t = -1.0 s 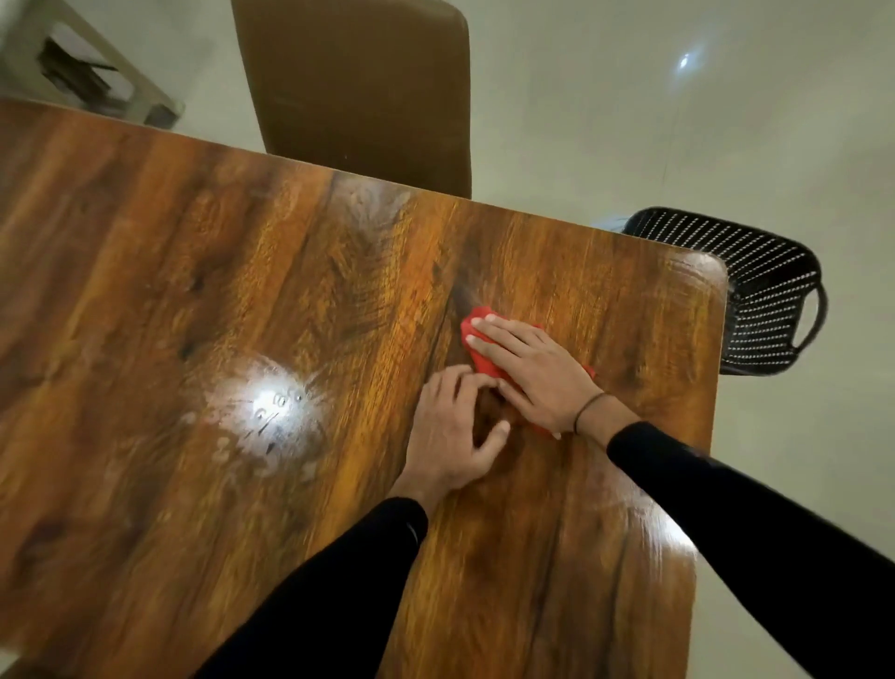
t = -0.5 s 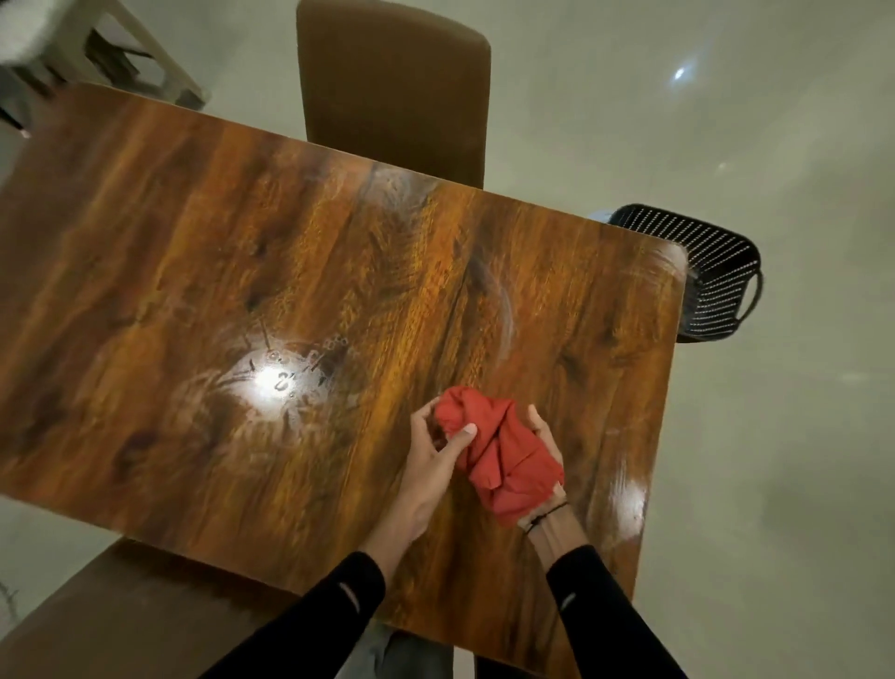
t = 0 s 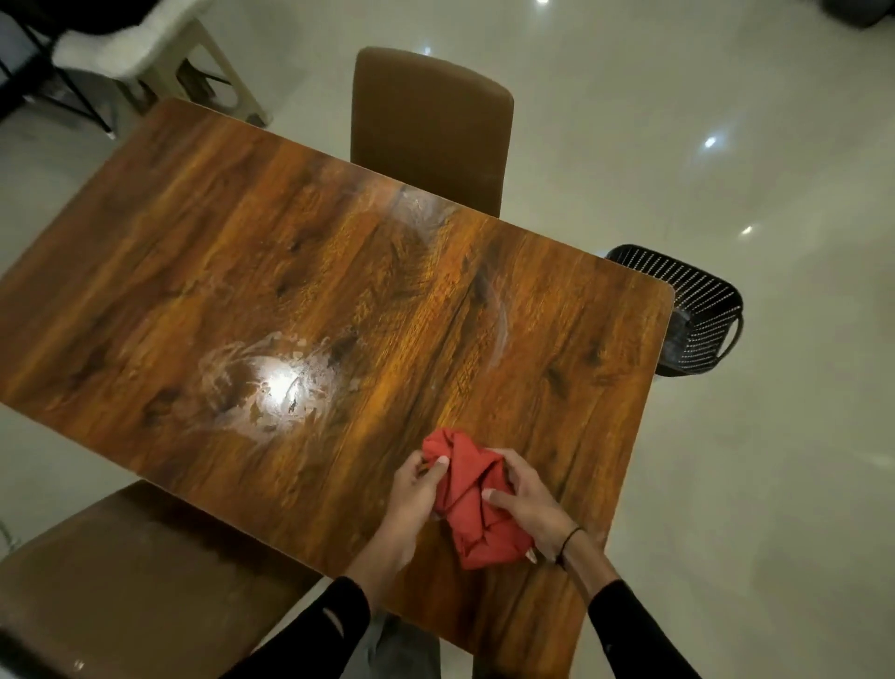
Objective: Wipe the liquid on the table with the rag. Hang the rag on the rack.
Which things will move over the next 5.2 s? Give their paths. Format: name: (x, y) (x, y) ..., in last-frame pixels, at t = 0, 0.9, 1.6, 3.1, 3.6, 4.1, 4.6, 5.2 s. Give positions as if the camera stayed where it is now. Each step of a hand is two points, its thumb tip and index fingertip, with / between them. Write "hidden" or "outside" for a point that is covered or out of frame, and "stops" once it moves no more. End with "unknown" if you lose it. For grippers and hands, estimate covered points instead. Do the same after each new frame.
red rag: (474, 500) (467, 479) (450, 318) (575, 469) (434, 549) (429, 646) outside outside
left hand: (443, 453)/(449, 450) (394, 477)/(389, 457) (387, 459)/(367, 435) (390, 463)/(378, 440) (375, 535)/(375, 518) (384, 657)/(376, 640) outside outside
right hand: (473, 494)/(473, 454) (455, 495)/(446, 439) (442, 309)/(442, 275) (585, 468)/(569, 453) (450, 535)/(426, 505) (409, 586)/(381, 646) outside outside

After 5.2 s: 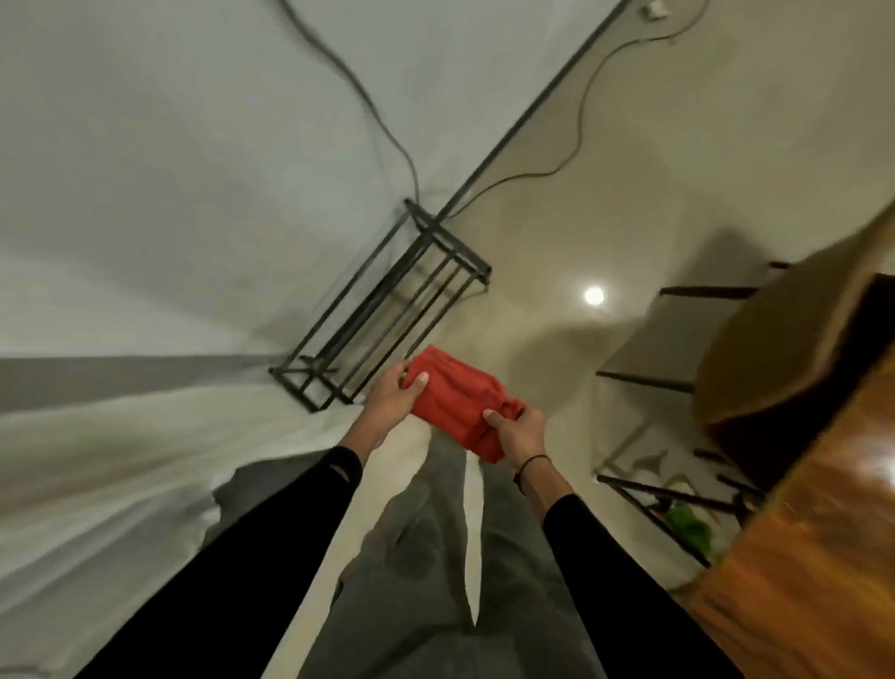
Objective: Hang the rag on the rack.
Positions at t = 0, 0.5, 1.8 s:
red rag: (460, 402) (372, 344) (363, 339)
left hand: (427, 373)/(424, 369) (341, 329)/(339, 333) (339, 326)/(330, 323)
right hand: (486, 417)/(495, 412) (395, 353)/(397, 345) (407, 346)/(408, 331)

